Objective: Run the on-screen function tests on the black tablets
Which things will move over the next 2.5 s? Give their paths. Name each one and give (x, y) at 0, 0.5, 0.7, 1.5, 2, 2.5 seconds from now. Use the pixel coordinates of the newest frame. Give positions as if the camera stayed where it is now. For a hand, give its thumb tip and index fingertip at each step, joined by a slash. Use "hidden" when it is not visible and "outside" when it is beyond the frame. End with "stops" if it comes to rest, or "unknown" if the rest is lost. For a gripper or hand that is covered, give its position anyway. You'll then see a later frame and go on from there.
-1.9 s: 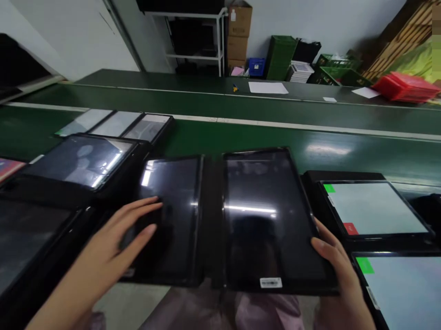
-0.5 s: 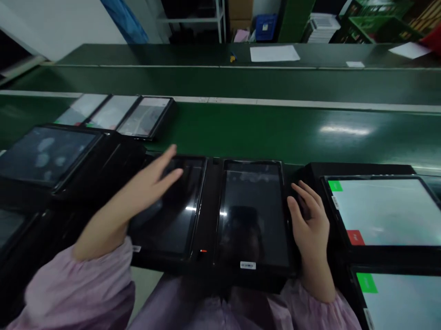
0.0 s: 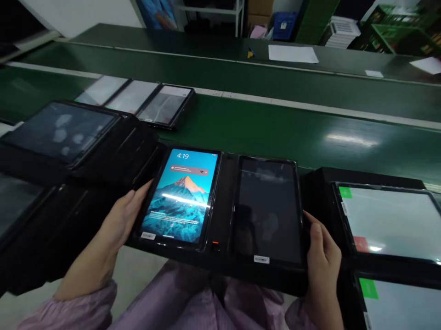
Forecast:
left hand: (142, 180)/(155, 181) (173, 203)/(154, 175) (169, 170)/(143, 153) (150, 221)/(137, 185) (169, 215)/(147, 179) (146, 216)/(135, 181)
right hand: (311, 220)/(298, 212) (308, 242)/(296, 226) (290, 253)/(277, 250) (291, 263)/(273, 262) (300, 252)/(280, 235) (285, 253)/(265, 244)

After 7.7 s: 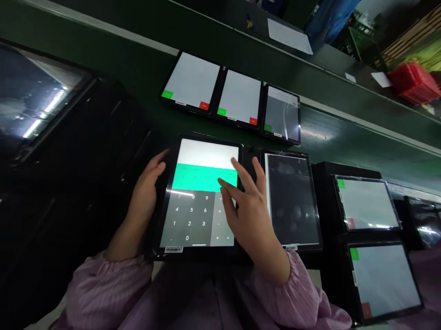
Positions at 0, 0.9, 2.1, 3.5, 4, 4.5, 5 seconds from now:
left hand: (166, 160)/(169, 150) (183, 187)/(170, 147) (174, 168)/(173, 149) (178, 149)/(184, 129) (181, 150)/(183, 129) (185, 145)/(183, 131) (180, 150)/(184, 130)
right hand: (226, 186)/(217, 179) (224, 193)/(213, 187) (292, 184)/(280, 176) (289, 201)/(276, 199) (293, 183)/(287, 172) (307, 183)/(294, 174) (294, 190)/(282, 182)

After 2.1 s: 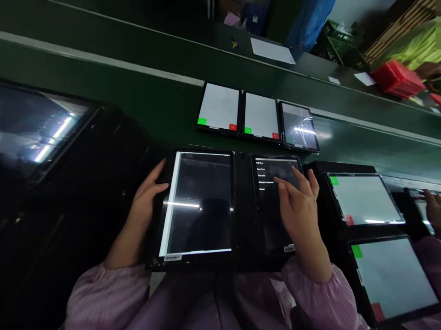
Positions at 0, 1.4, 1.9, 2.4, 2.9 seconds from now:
left hand: (170, 179)/(169, 161) (173, 161)/(178, 142) (176, 162)/(178, 143) (180, 157)/(178, 144) (176, 162)/(179, 144)
right hand: (282, 185)/(272, 178) (281, 201)/(269, 201) (284, 184)/(278, 174) (295, 183)/(284, 175) (285, 190)/(274, 184)

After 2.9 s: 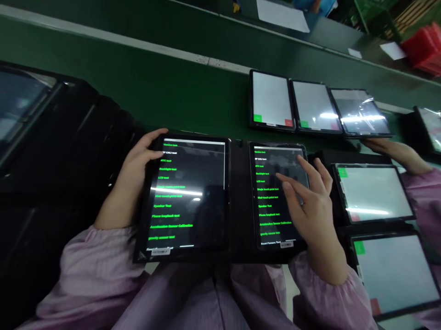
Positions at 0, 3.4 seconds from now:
black tray with two tablets: (10, 183) (254, 204)
left hand: (164, 151)/(169, 130) (142, 209)/(130, 186)
right hand: (287, 183)/(275, 175) (313, 204)/(313, 185)

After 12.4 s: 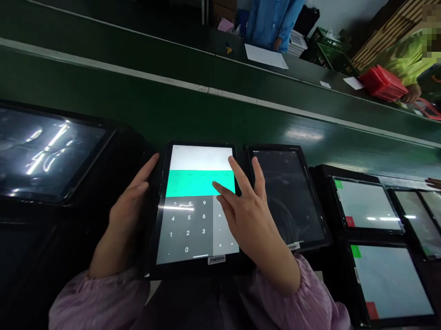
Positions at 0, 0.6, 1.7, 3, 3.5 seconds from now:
left hand: (153, 177)/(161, 155) (167, 191)/(157, 157) (163, 192)/(159, 159) (168, 162)/(170, 140) (166, 163)/(168, 140)
right hand: (222, 194)/(212, 184) (226, 193)/(214, 185) (224, 196)/(212, 183) (289, 184)/(276, 173) (295, 186)/(280, 176)

